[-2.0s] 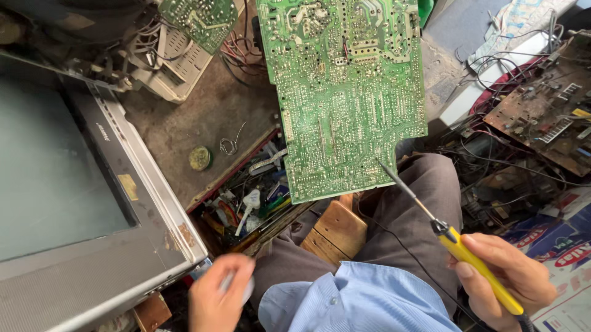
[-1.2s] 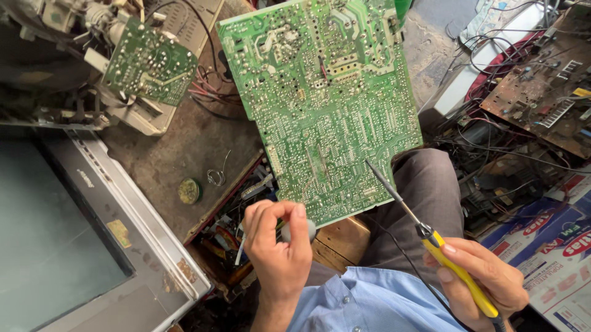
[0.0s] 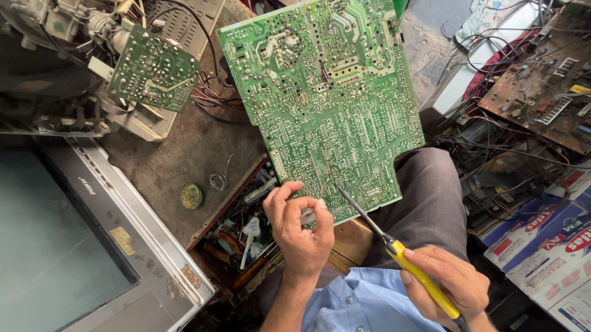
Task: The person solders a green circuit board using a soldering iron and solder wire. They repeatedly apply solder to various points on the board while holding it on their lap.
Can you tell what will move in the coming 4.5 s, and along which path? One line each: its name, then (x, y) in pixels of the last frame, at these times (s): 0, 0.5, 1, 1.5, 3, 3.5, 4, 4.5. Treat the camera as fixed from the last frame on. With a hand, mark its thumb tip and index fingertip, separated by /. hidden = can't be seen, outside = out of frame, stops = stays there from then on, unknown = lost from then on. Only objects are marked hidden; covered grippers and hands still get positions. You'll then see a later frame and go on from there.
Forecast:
yellow-handled soldering iron: (393, 247) (386, 241) (384, 244) (384, 245) (385, 248) (388, 246) (466, 257) (519, 163)
white spool of desoldering wick: (308, 218) (310, 218) (311, 217) (308, 218) (310, 218) (310, 217) (273, 227) (154, 143)
left hand: (321, 204)/(316, 205) (324, 204)/(318, 205) (324, 202)/(318, 204) (321, 203)/(315, 205) (325, 203)/(320, 205) (325, 203)/(320, 206) (260, 223)/(258, 217) (212, 194)/(211, 197)
right hand: (405, 265)/(411, 248) (396, 258)/(403, 241) (391, 251)/(398, 245) (389, 258)/(396, 246) (388, 263)/(398, 251) (394, 265)/(405, 250) (498, 282)/(498, 264) (491, 201)/(490, 193)

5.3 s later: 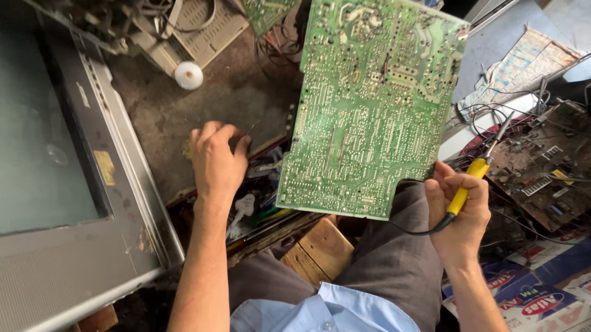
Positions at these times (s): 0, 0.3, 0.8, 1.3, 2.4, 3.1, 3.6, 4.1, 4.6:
yellow-handled soldering iron: (479, 167) (498, 169) (541, 139) (460, 161) (450, 192) (265, 182) (469, 189) (454, 164) (451, 156)
large green circuit board: (371, 109) (368, 96) stops
coil of solder wire: (236, 144) (224, 148) (259, 157) (296, 168) (147, 160) (168, 251) (240, 199) (305, 151) (305, 144)
left hand: (246, 140)/(240, 137) (210, 131)/(215, 130) (261, 136)/(265, 139) (316, 166)/(310, 161) (158, 135)/(156, 140) (177, 229)/(163, 228) (309, 159)/(301, 155) (321, 151)/(314, 148) (321, 140)/(313, 137)
right hand: (432, 182)/(450, 179) (449, 225)/(470, 183) (517, 184)/(538, 169) (472, 172)/(482, 157) (449, 208)/(454, 182) (282, 211)/(284, 185) (485, 205)/(497, 190) (461, 174)/(476, 159) (460, 167)/(471, 152)

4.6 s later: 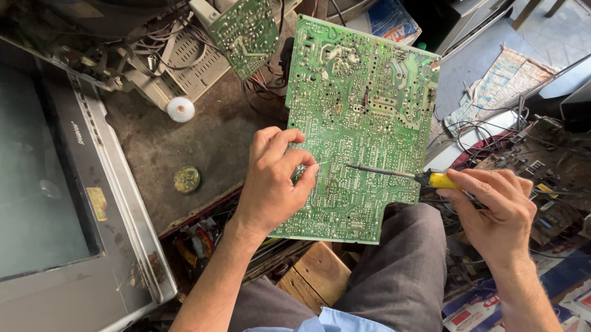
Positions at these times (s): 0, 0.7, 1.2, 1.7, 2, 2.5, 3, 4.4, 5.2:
yellow-handled soldering iron: (434, 180) (423, 169) stops
right hand: (443, 190)/(451, 176) (434, 180)/(441, 161) (431, 179)/(437, 160) stops

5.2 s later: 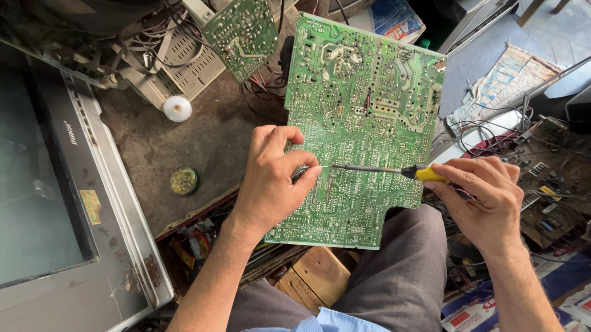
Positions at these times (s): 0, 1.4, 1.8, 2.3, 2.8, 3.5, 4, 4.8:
yellow-handled soldering iron: (418, 173) (420, 178) (450, 189) (419, 215) (414, 212) (414, 211) (415, 210) (425, 206)
right hand: (429, 184)/(436, 166) (430, 187)/(436, 170) (458, 202)/(472, 181) (435, 233)/(441, 210) (427, 230)/(435, 207) (428, 231)/(435, 208) (430, 228)/(436, 206) (442, 225)/(450, 202)

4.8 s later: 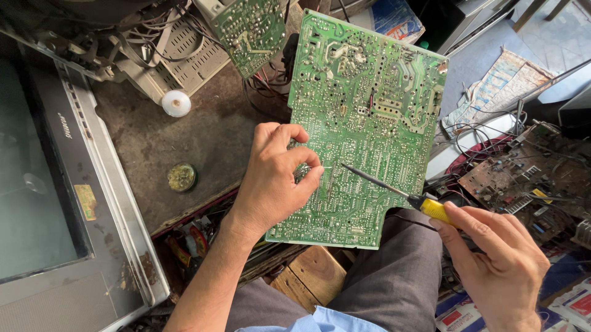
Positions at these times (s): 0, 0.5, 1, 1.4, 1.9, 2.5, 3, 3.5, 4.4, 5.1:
yellow-handled soldering iron: (427, 206) (419, 208) (417, 207) (414, 212) (414, 213) (436, 180) (424, 181) (421, 180) (425, 183) (420, 183)
coil of solder wire: (302, 171) (305, 174) (304, 174) (305, 175) (267, 160) (318, 175) (323, 173) stops
left hand: (319, 170)/(312, 168) (320, 171)/(313, 170) (321, 171)/(314, 169) (321, 172)/(316, 170) (295, 148)/(286, 146) (322, 174)/(316, 171) (317, 171)/(316, 169) (321, 171)/(318, 171) stops
right hand: (442, 225)/(451, 202) (435, 226)/(441, 202) (432, 225)/(439, 202) (427, 232)/(433, 208) (430, 232)/(441, 211) (448, 192)/(460, 172) (434, 190)/(444, 171) (429, 191)/(440, 173) (438, 195)/(447, 177) (430, 195)/(440, 175)

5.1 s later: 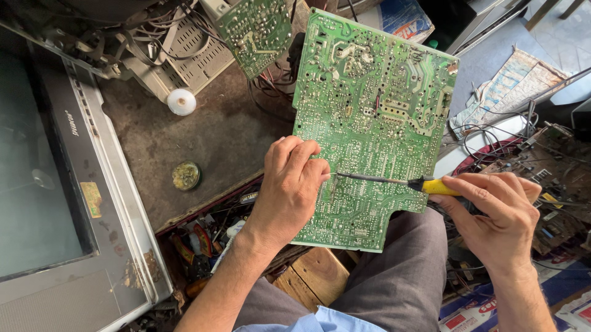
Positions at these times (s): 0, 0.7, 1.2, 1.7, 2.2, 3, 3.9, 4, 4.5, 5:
yellow-handled soldering iron: (427, 186) (435, 188) (429, 189) (427, 189) (433, 190) (427, 189) (452, 193) (451, 193) (435, 187) (430, 187)
coil of solder wire: (330, 174) (329, 173) (330, 176) (331, 175) (330, 175) (331, 176) (277, 170) (278, 170) (313, 171) (314, 176)
left hand: (328, 171)/(323, 173) (326, 171)/(322, 169) (328, 170)/(322, 173) (329, 171)/(322, 172) (325, 170)/(321, 171) (327, 171)/(323, 172) (291, 167)/(281, 161) (294, 166)/(283, 162) (325, 169)/(317, 165) (327, 175)/(320, 170)
right hand: (437, 199)/(448, 179) (446, 198)/(458, 181) (441, 199)/(450, 180) (440, 201)/(450, 180) (446, 203)/(457, 184) (441, 201)/(450, 181) (460, 203)/(478, 190) (459, 203)/(478, 190) (446, 198)/(459, 180) (441, 198)/(452, 179)

